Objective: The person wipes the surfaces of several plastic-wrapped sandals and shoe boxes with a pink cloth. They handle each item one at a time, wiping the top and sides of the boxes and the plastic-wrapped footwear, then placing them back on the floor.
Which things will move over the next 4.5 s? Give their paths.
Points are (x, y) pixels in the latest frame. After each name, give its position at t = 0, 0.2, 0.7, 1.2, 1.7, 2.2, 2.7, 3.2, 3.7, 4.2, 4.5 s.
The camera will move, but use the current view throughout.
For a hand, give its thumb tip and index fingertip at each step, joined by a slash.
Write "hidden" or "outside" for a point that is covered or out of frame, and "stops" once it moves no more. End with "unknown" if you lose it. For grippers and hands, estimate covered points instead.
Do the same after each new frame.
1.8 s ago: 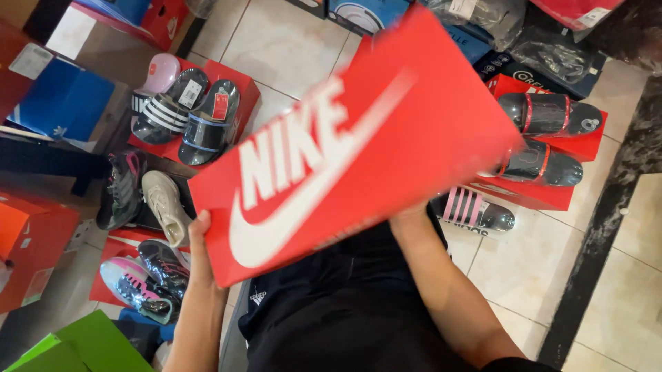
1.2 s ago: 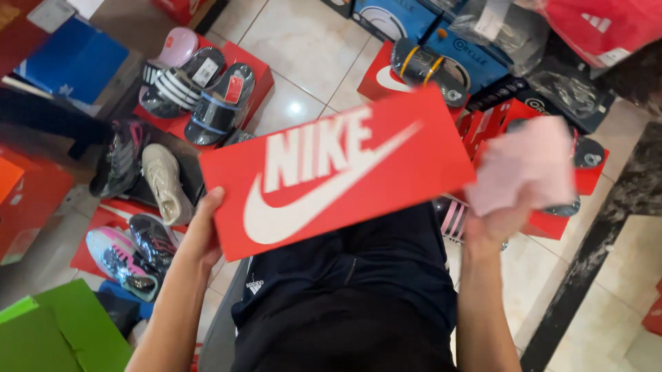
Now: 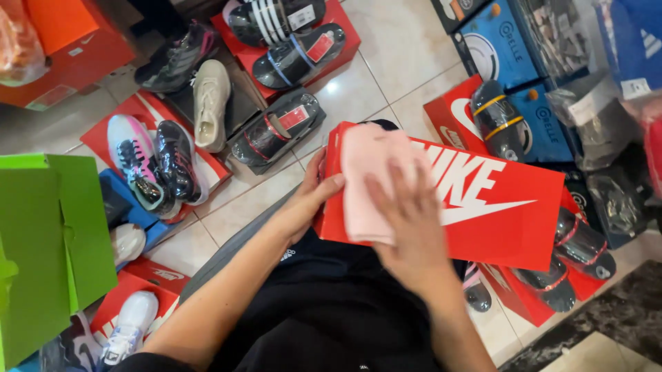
red Nike shoe box: (445, 202) (436, 192) (438, 191) (424, 26) (376, 73) (380, 75) (380, 97) (366, 76) (358, 68) stops
pink cloth: (381, 181) (500, 170) (418, 166) (481, 169) (472, 181) (478, 191) (446, 109) (430, 53) (536, 97) (524, 86) (536, 88)
black sandal with yellow stripes: (499, 122) (499, 122) (499, 122) (499, 122) (499, 122) (499, 122) (499, 122) (499, 122) (514, 104) (489, 111) (481, 92)
left hand: (340, 172)/(322, 148) (341, 184)/(324, 154) (326, 199)/(310, 161) (379, 70)/(346, 62) (340, 93)/(330, 87) (364, 105)/(349, 61) (348, 108)/(334, 80) (336, 97)/(325, 69) (474, 89)/(469, 79) (481, 78)/(467, 87) (461, 31)/(454, 46)
right hand: (373, 234)/(375, 172) (470, 209)/(491, 168) (438, 214)/(426, 169) (499, 190)/(497, 185) (485, 205)/(483, 197) (499, 204)/(488, 203) (446, 103)/(452, 110) (431, 64)/(435, 54) (522, 114)/(535, 98) (519, 88)/(523, 82) (517, 107)/(533, 82)

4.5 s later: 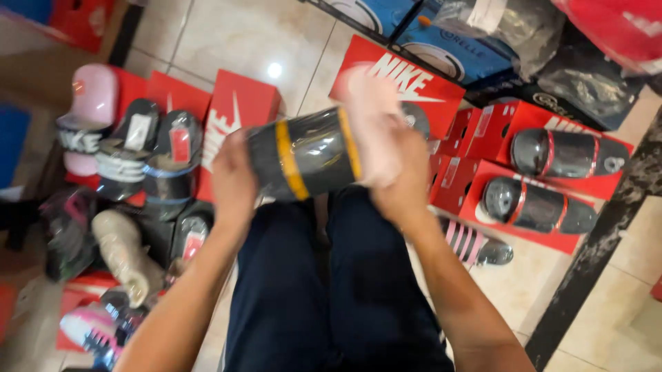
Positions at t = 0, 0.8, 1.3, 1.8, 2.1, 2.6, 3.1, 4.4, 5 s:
pink cloth: (370, 124) outside (370, 291) (374, 261) (329, 237) (304, 256) (293, 350) (391, 279) (409, 202)
black sandal with yellow stripes: (326, 150) (346, 284) (312, 268) (300, 257) (330, 231) (317, 231) (304, 258) (303, 232) (225, 143)
left hand: (241, 132)/(257, 131) (225, 348)/(237, 314) (212, 335)/(212, 310) (189, 347)/(199, 318) (210, 316)/(219, 293) (188, 359)/(204, 323) (184, 327)/(206, 309) (175, 314)/(203, 296) (165, 179)/(173, 181)
right hand: (367, 158)/(361, 123) outside (350, 321)/(369, 289) (387, 298)/(389, 264) (406, 295)/(385, 266) (382, 288)/(350, 273) outside/(282, 344) (412, 303)/(405, 287) (429, 205)/(423, 201)

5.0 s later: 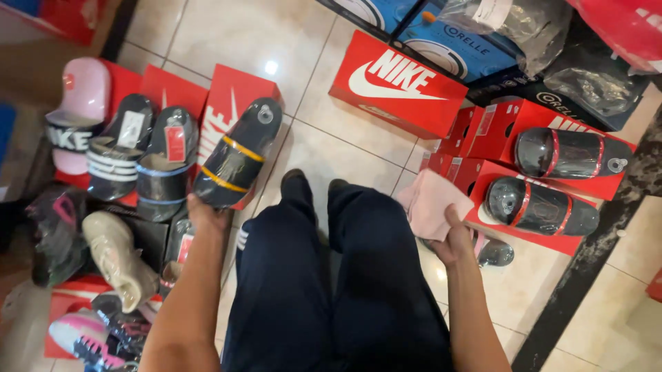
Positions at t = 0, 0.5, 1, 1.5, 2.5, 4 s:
pink cloth: (434, 204) (491, 86) (473, 88) (505, 107) (376, 284) (308, 335)
black sandal with yellow stripes: (238, 153) (258, 254) stops
red Nike shoe box: (398, 83) (398, 83) (409, 69) (379, 87) (337, 246) (340, 229)
left hand: (187, 187)/(194, 189) (284, 71)/(284, 57) (355, 63)/(347, 47) (314, 126)/(290, 93) (237, 360)/(220, 310) (224, 333)/(220, 290)
right hand: (456, 206)/(448, 202) (482, 97)/(497, 84) (454, 93)/(460, 95) (483, 124)/(486, 124) (367, 323)/(355, 298) (330, 369)/(307, 354)

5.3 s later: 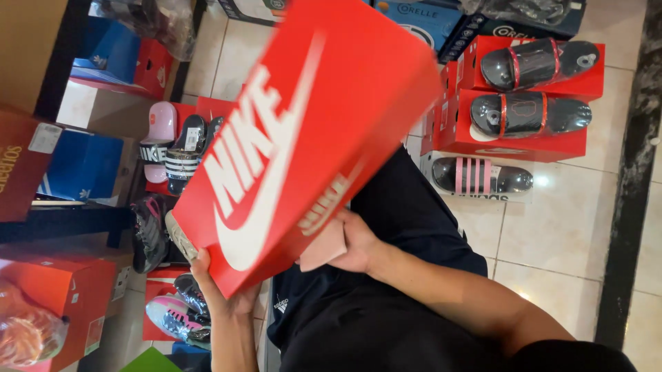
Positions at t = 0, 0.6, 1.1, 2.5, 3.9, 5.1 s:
pink cloth: (324, 246) (359, 187) (401, 118) (313, 146) (457, 73) (334, 157)
red Nike shoe box: (305, 139) (352, 149) (336, 189) (366, 199) (340, 162) (150, 159)
left hand: (203, 253)/(224, 227) (222, 249)/(241, 229) (229, 245)/(225, 224) (264, 228)/(213, 200) (245, 278)/(233, 249) (159, 236)/(154, 236)
right hand: (332, 214)/(309, 205) (417, 137)/(395, 122) (415, 176)/(424, 126) (310, 153)/(334, 151) (477, 86)/(461, 72) (350, 183)/(343, 155)

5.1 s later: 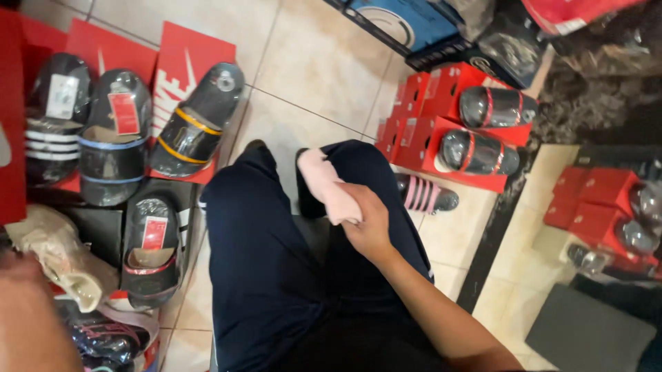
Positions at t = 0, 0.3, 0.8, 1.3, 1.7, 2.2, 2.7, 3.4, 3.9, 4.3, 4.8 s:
pink cloth: (327, 186) (379, 169) (581, 167) (516, 145) (526, 139) (413, 177) (340, 249) (382, 293) (334, 281) (346, 246) (317, 302)
red Nike shoe box: (10, 119) hidden hidden hidden outside stops
black sandal with red stripes: (478, 153) (478, 153) (478, 153) (478, 164) (469, 152) (318, 219) (312, 222) (356, 299) (325, 249) (334, 241) (338, 233)
left hand: (31, 238)/(22, 238) (130, 243)/(120, 225) (393, 190)/(384, 148) (434, 147)/(405, 151) (474, 136)/(456, 135) (286, 254)/(278, 229) (243, 280)/(235, 259) outside (248, 321)/(246, 285) (264, 309)/(266, 277) (264, 308)/(255, 277)
right hand: (341, 218)/(339, 187) (393, 185)/(394, 173) (575, 174)/(587, 162) (497, 164)/(519, 144) (506, 157)/(529, 137) (413, 210)/(416, 178) (349, 288)/(336, 264) (405, 317)/(382, 287) (324, 330)/(306, 312) (355, 282)/(346, 251) (336, 327)/(302, 322)

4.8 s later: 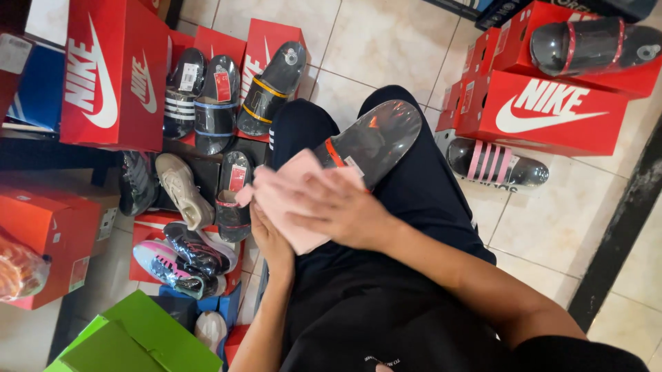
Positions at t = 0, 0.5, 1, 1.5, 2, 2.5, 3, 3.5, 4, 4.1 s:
pink cloth: (298, 198) (302, 203) (463, 118) (500, 144) (612, 155) (584, 122) (580, 157) (617, 141) (470, 98) (349, 136)
black sandal with red stripes: (341, 165) (357, 171) (215, 125) (175, 111) (173, 118) stops
red Nike shoe box: (543, 113) (543, 113) (543, 113) (543, 113) (543, 113) (540, 113) (520, 107) (539, 44) (345, 150) (352, 147)
left hand: (261, 204)/(262, 188) (281, 211)/(282, 199) (196, 197)/(203, 188) (165, 169)/(184, 164) (188, 102)/(185, 94) (474, 108)/(456, 108) (476, 102)/(453, 88) (524, 47)/(496, 7) (246, 232)/(229, 219) (252, 224)/(233, 195)
right hand: (312, 221)/(285, 214) (328, 223)/(299, 220) (485, 135)/(483, 125) (515, 155)/(504, 150) (610, 164)/(637, 136) (561, 143)/(579, 119) (569, 139)/(575, 157) (598, 117)/(605, 134) (417, 139)/(456, 88) (313, 177)/(318, 117)

